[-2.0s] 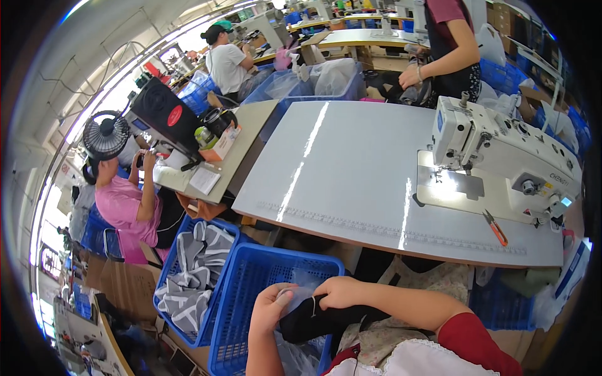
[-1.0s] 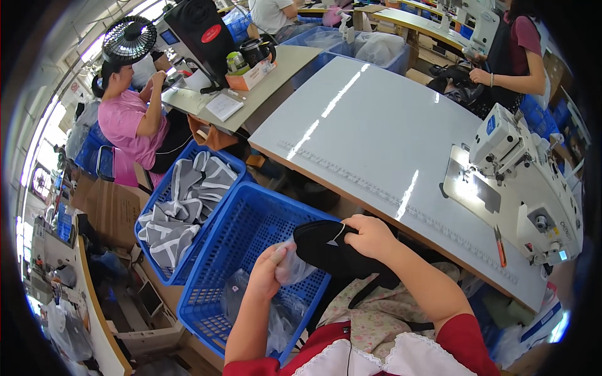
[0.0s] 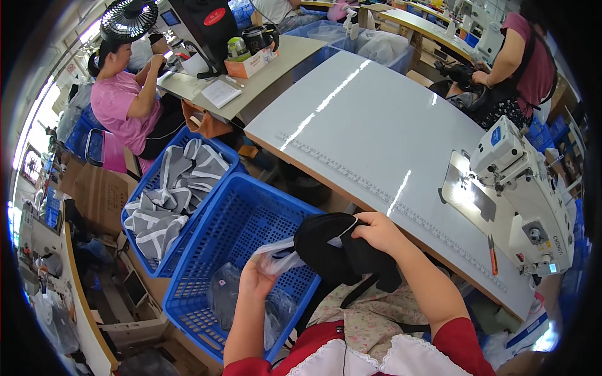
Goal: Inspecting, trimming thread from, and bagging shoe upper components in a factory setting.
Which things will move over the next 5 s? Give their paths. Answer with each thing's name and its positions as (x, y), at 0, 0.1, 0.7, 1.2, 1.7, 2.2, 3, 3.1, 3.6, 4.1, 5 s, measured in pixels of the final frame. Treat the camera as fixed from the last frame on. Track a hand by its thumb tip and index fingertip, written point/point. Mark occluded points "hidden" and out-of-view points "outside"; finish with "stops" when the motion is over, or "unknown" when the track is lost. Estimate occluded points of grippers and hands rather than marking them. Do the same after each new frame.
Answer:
stack of black fabric shoe pieces: (342, 248) (342, 248) (312, 252) (357, 275) (358, 276) (333, 272) (340, 282) (343, 277) (346, 260) (341, 275) (337, 292)
clear plastic bag: (278, 257) (278, 258) (288, 235) (287, 235) (285, 239) (288, 241) (314, 258) (317, 254) (326, 238) (329, 246) (323, 250)
left hand: (262, 252)/(268, 249) (259, 251)/(266, 249) (254, 236)/(267, 232) (246, 235)/(262, 232) (241, 238)/(259, 233) (267, 244)/(281, 236) (310, 287)/(307, 290) (311, 287)/(309, 289) (313, 282)/(312, 283) (312, 268)/(318, 272) (326, 261)/(330, 250)
right hand: (357, 234)/(348, 225) (357, 234)/(348, 224) (341, 254)/(332, 241) (372, 257)/(356, 249) (374, 253)/(359, 246) (340, 247)/(328, 237) (339, 242)/(333, 241) (339, 243)/(333, 242) (341, 234)/(335, 236) (343, 243)/(336, 245) (338, 259)/(333, 242)

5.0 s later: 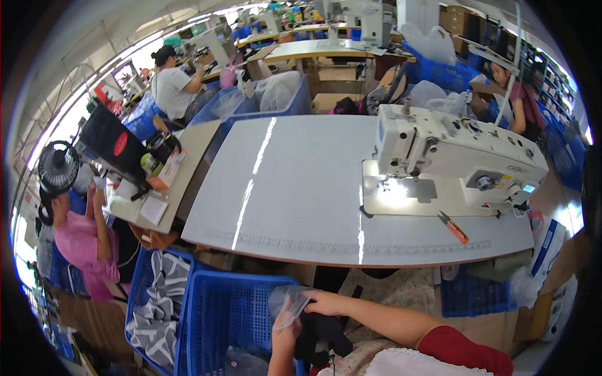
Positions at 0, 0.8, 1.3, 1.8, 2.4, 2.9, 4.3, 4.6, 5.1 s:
stack of black fabric shoe pieces: (320, 334) (280, 317) (274, 336) (247, 350) (261, 312) (278, 314) hidden hidden hidden
clear plastic bag: (288, 305) (272, 321) (260, 321) (250, 346) (259, 318) (280, 320) (295, 327) (269, 306) hidden
left hand: (293, 314)/(295, 303) (319, 327)/(324, 311) (241, 328)/(257, 316) (252, 319)/(261, 308) (221, 348)/(221, 334) (295, 346)/(265, 329) (299, 318)/(297, 301) (280, 304)/(277, 294) (267, 302)/(273, 296)
right hand: (305, 307)/(296, 295) (297, 308)/(292, 307) (261, 293)/(255, 301) (294, 339)/(263, 301) (290, 290)/(276, 291) (296, 293)/(287, 293) (284, 317)/(284, 312) (272, 305)/(270, 300) (275, 304)/(273, 300)

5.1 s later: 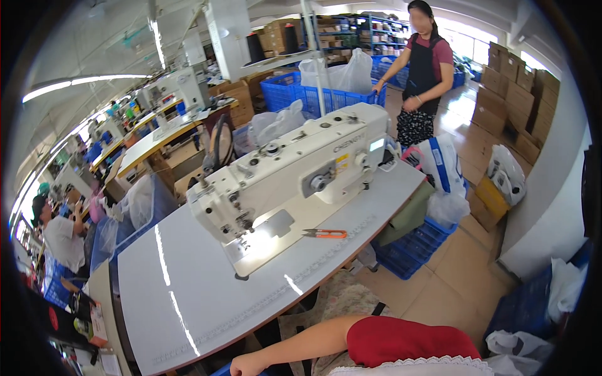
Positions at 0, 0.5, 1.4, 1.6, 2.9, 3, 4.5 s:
right hand: outside outside outside outside outside outside (242, 375)/(244, 368)

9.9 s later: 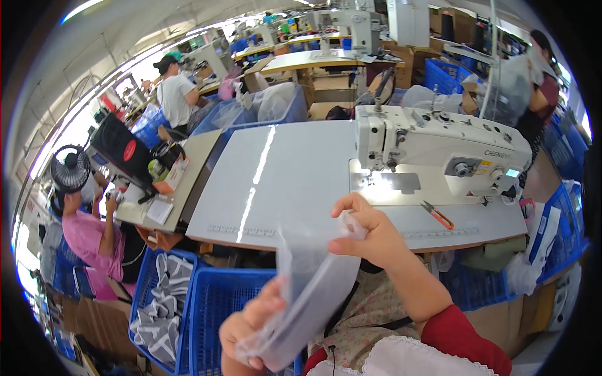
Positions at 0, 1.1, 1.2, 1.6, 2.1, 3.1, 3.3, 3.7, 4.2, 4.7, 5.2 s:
translucent bag of dark shoe pieces: (309, 291) (321, 300) (322, 295) (313, 298) (317, 302) (317, 294) (305, 302) (276, 312) (237, 317) (265, 322) (265, 322)
translucent bag of black shoe pieces: (250, 367) (250, 367) (250, 367) (250, 367) (250, 367) (250, 367) (250, 367) (250, 367) (250, 367) (230, 369) (243, 355)
left hand: (258, 368)/(272, 346) (312, 265)/(315, 262) (305, 262)/(310, 264) (289, 255)/(291, 251) (308, 280)/(305, 267) (302, 300)/(296, 288) (313, 311)/(302, 301) (251, 347)/(250, 344) outside outside (181, 353)/(189, 339)
right hand: (333, 244)/(338, 237) (307, 256)/(298, 245) (314, 243)/(303, 231) (318, 278)/(314, 273) (316, 278)/(301, 263) (319, 252)/(319, 255) (315, 258)/(309, 241) (296, 301)/(292, 288) (271, 315)/(263, 319) (276, 359)/(254, 338) (295, 357)/(279, 346)

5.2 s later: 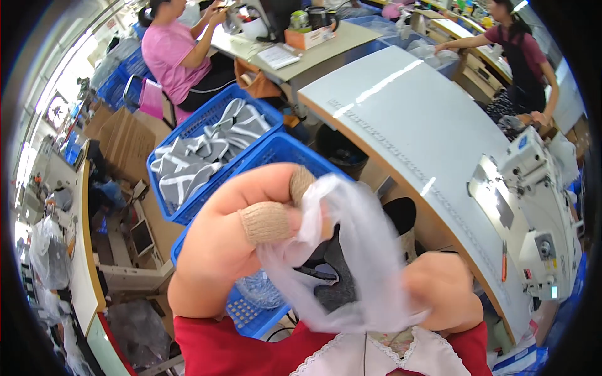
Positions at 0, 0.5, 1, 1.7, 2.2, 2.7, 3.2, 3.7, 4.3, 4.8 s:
translucent bag of black shoe pieces: (337, 263) (423, 271) (444, 261) (419, 249) (406, 259) (403, 256) (399, 257) (388, 252) (387, 249) (395, 248)
left hand: (294, 222)/(319, 206) (353, 308)/(360, 266) (395, 344)/(404, 323) (461, 224)/(452, 186) (441, 212)/(439, 212) (440, 200)/(441, 205) (427, 236)/(432, 222) (414, 225)/(418, 217) (409, 213)/(415, 207) (411, 206)/(416, 204)
right hand: (393, 301)/(393, 279) (502, 262)/(497, 254) (487, 217)/(485, 208) (469, 234)/(469, 223) (465, 213)/(461, 197) (452, 236)/(454, 221) (439, 229)/(427, 201) (425, 224)/(417, 217) (421, 221)/(411, 226) (431, 202)/(412, 214)

